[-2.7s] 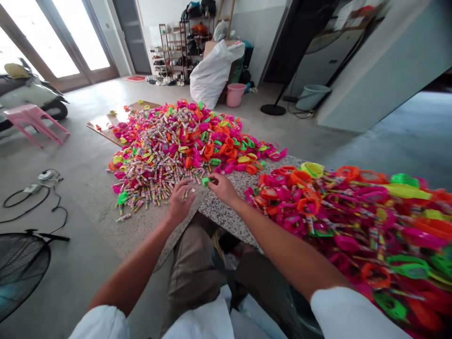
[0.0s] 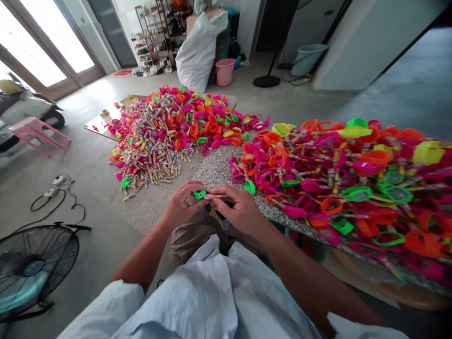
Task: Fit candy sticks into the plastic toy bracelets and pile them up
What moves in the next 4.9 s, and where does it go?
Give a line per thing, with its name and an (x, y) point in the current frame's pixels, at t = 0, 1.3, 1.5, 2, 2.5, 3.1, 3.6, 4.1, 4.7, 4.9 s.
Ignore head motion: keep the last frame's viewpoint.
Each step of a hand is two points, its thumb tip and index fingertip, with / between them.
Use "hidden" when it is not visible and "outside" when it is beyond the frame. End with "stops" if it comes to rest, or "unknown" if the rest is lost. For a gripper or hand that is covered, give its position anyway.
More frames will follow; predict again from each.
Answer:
green plastic toy bracelet: (200, 195) (202, 200) (203, 202) (204, 201) (208, 201) (255, 155) hidden hidden hidden hidden
wrapped candy stick: (215, 196) (218, 199) (220, 199) (219, 196) (225, 197) (276, 156) hidden hidden hidden hidden
pink plastic toy bracelet: hidden hidden hidden hidden hidden hidden hidden (202, 150) (174, 178) (170, 182)
left hand: (208, 202)/(208, 190) (209, 206)/(212, 194) (210, 206)/(214, 195) (211, 203)/(215, 197) (214, 203)/(216, 198) (206, 182)/(198, 163) (181, 170)/(181, 168) (182, 174)/(183, 170) (175, 178)/(176, 179) (168, 182)/(171, 182)
right hand: (213, 200)/(207, 195) (215, 203)/(211, 199) (216, 199)/(213, 198) (216, 198)/(213, 196) (218, 199)/(217, 198) (267, 156)/(267, 154) (298, 126)/(296, 127) (202, 149)/(209, 153) (182, 174)/(183, 174) (187, 172)/(186, 171)

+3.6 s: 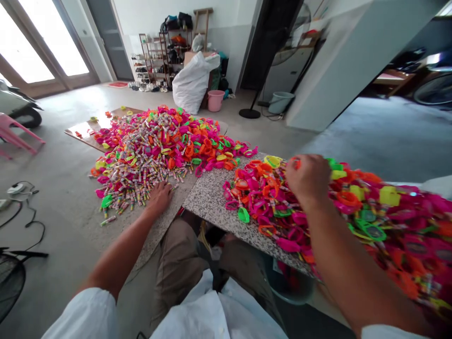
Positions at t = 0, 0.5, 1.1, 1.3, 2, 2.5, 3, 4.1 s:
pink plastic toy bracelet: hidden (196, 171) (166, 201) (161, 206) (169, 219) (183, 224) (182, 229) (185, 234)
wrapped candy stick: hidden hidden (177, 196) (178, 198) (188, 215) (201, 221) (203, 223) (207, 230)
left hand: (173, 191)/(172, 188) (174, 195)/(175, 191) (168, 201)/(168, 202) (159, 206)/(161, 205) (170, 219)/(170, 210) (184, 228)/(190, 218) (191, 233)/(190, 223) (200, 241)/(201, 229)
right hand: (290, 162)/(287, 162) (197, 170)/(203, 174) (174, 196)/(174, 196) (179, 193)/(178, 192) (182, 219)/(186, 217) (194, 225)/(196, 221) (197, 227)/(197, 222) (207, 235)/(201, 234)

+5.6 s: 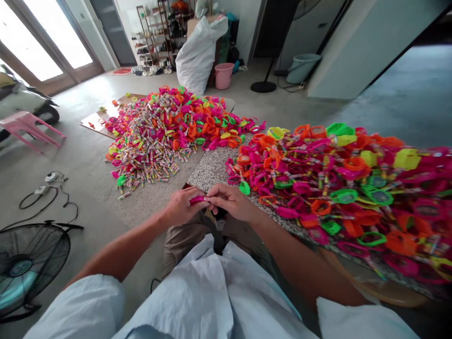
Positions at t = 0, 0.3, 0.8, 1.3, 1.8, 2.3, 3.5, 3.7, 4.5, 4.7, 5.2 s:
pink plastic toy bracelet: (197, 200) (201, 201) (311, 127) hidden hidden hidden hidden hidden hidden hidden hidden
wrapped candy stick: (210, 200) (215, 201) (340, 133) hidden hidden hidden hidden hidden hidden hidden hidden
orange plastic toy bracelet: hidden hidden hidden hidden hidden (169, 149) (193, 188) (192, 186) (192, 190) stops
wrapped candy stick: hidden hidden hidden hidden hidden hidden (205, 185) (205, 190) (206, 192) (204, 195) (209, 193)
left hand: (208, 203)/(206, 203) (212, 204)/(208, 206) (186, 181)/(185, 170) (170, 178)/(169, 172) (177, 144)/(175, 143) (169, 150)/(171, 149) (194, 191)/(189, 183) (191, 191)/(189, 182) (195, 196)/(195, 183) (194, 196)/(198, 185) (195, 196)/(201, 183)
right hand: (208, 200)/(208, 200) (212, 202)/(211, 201) (327, 137)/(325, 135) (345, 120)/(334, 109) (193, 192)/(190, 190) (178, 176)/(174, 175) (205, 187)/(205, 183) (203, 191)/(202, 188) (205, 195)/(199, 192) (206, 198)/(197, 196) (206, 195)/(203, 191)

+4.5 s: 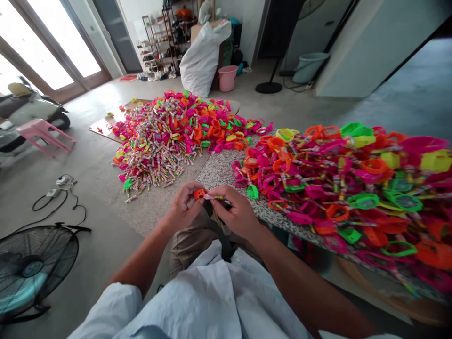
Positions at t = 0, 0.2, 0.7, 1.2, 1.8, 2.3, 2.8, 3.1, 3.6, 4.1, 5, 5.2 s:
orange plastic toy bracelet: (199, 194) (199, 196) (201, 197) (203, 198) (204, 204) (205, 204) (207, 213) (215, 202) (364, 137) hidden hidden hidden
wrapped candy stick: (214, 197) (212, 200) (217, 198) (216, 201) (215, 203) (216, 204) (219, 207) (226, 203) hidden hidden hidden hidden
left hand: (202, 200)/(202, 187) (201, 201)/(206, 190) (203, 201)/(208, 187) (203, 203)/(210, 188) (210, 209)/(215, 195) (212, 209)/(215, 184) (215, 211)/(225, 192) (218, 206)/(218, 178) (182, 166)/(183, 160) (193, 148)/(190, 150) (163, 193)/(163, 194) (158, 190)/(160, 193)
right hand: (213, 200)/(207, 197) (214, 203)/(205, 201) (214, 200)/(211, 196) (214, 199)/(213, 201) (217, 197)/(214, 201) (219, 199)/(216, 202) (223, 200)/(220, 205) (232, 191)/(228, 197) (352, 128)/(362, 144) (300, 141)/(296, 139) (192, 164)/(193, 162) (191, 167)/(192, 168)

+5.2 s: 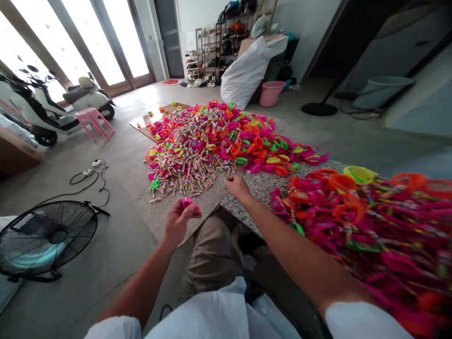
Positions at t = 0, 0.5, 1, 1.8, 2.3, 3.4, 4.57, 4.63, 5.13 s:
pink plastic toy bracelet: (187, 202) (231, 212) (232, 218) (238, 233) (236, 232) (243, 243) (247, 248) (252, 245) outside
wrapped candy stick: (229, 179) (253, 228) (259, 235) (256, 235) (264, 247) (268, 256) (269, 252) (275, 250) outside
left hand: (194, 205)/(191, 206) (230, 211)/(225, 208) (224, 207)/(230, 212) (236, 231)/(234, 220) (239, 238)/(238, 228) (246, 251)/(254, 242) (261, 255)/(264, 249) (261, 252)/(265, 246) (203, 194)/(202, 186)
right hand: (225, 182)/(224, 182) (247, 230)/(251, 226) (254, 237)/(258, 234) (254, 241)/(248, 235) (258, 249)/(254, 243) (263, 258)/(260, 257) (268, 254)/(260, 245) (268, 253)/(261, 245) outside

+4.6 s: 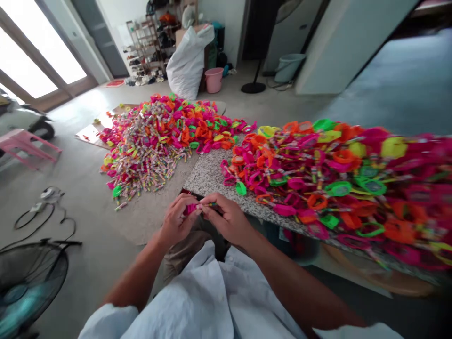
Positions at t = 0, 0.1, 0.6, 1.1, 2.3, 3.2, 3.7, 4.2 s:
pink plastic toy bracelet: (191, 208) (196, 205) (391, 106) hidden hidden hidden hidden hidden
wrapped candy stick: (207, 205) (211, 202) (407, 110) hidden hidden hidden hidden hidden
pink plastic toy bracelet: hidden hidden hidden hidden (162, 153) (168, 196) (199, 199) (188, 198)
wrapped candy stick: hidden hidden hidden hidden hidden (183, 190) (212, 195) (218, 197)
left hand: (201, 209)/(203, 204) (204, 208)/(205, 203) (167, 184)/(166, 177) (163, 170)/(165, 163) (164, 154)/(162, 153) (171, 194)/(171, 193) (205, 203)/(207, 200) (194, 202)/(200, 196)
right hand: (205, 207)/(202, 203) (206, 206)/(202, 203) (401, 93)/(380, 105) (284, 128)/(273, 127) (177, 180)/(173, 178) (181, 190)/(181, 190) (208, 199)/(208, 197) (213, 196)/(218, 197)

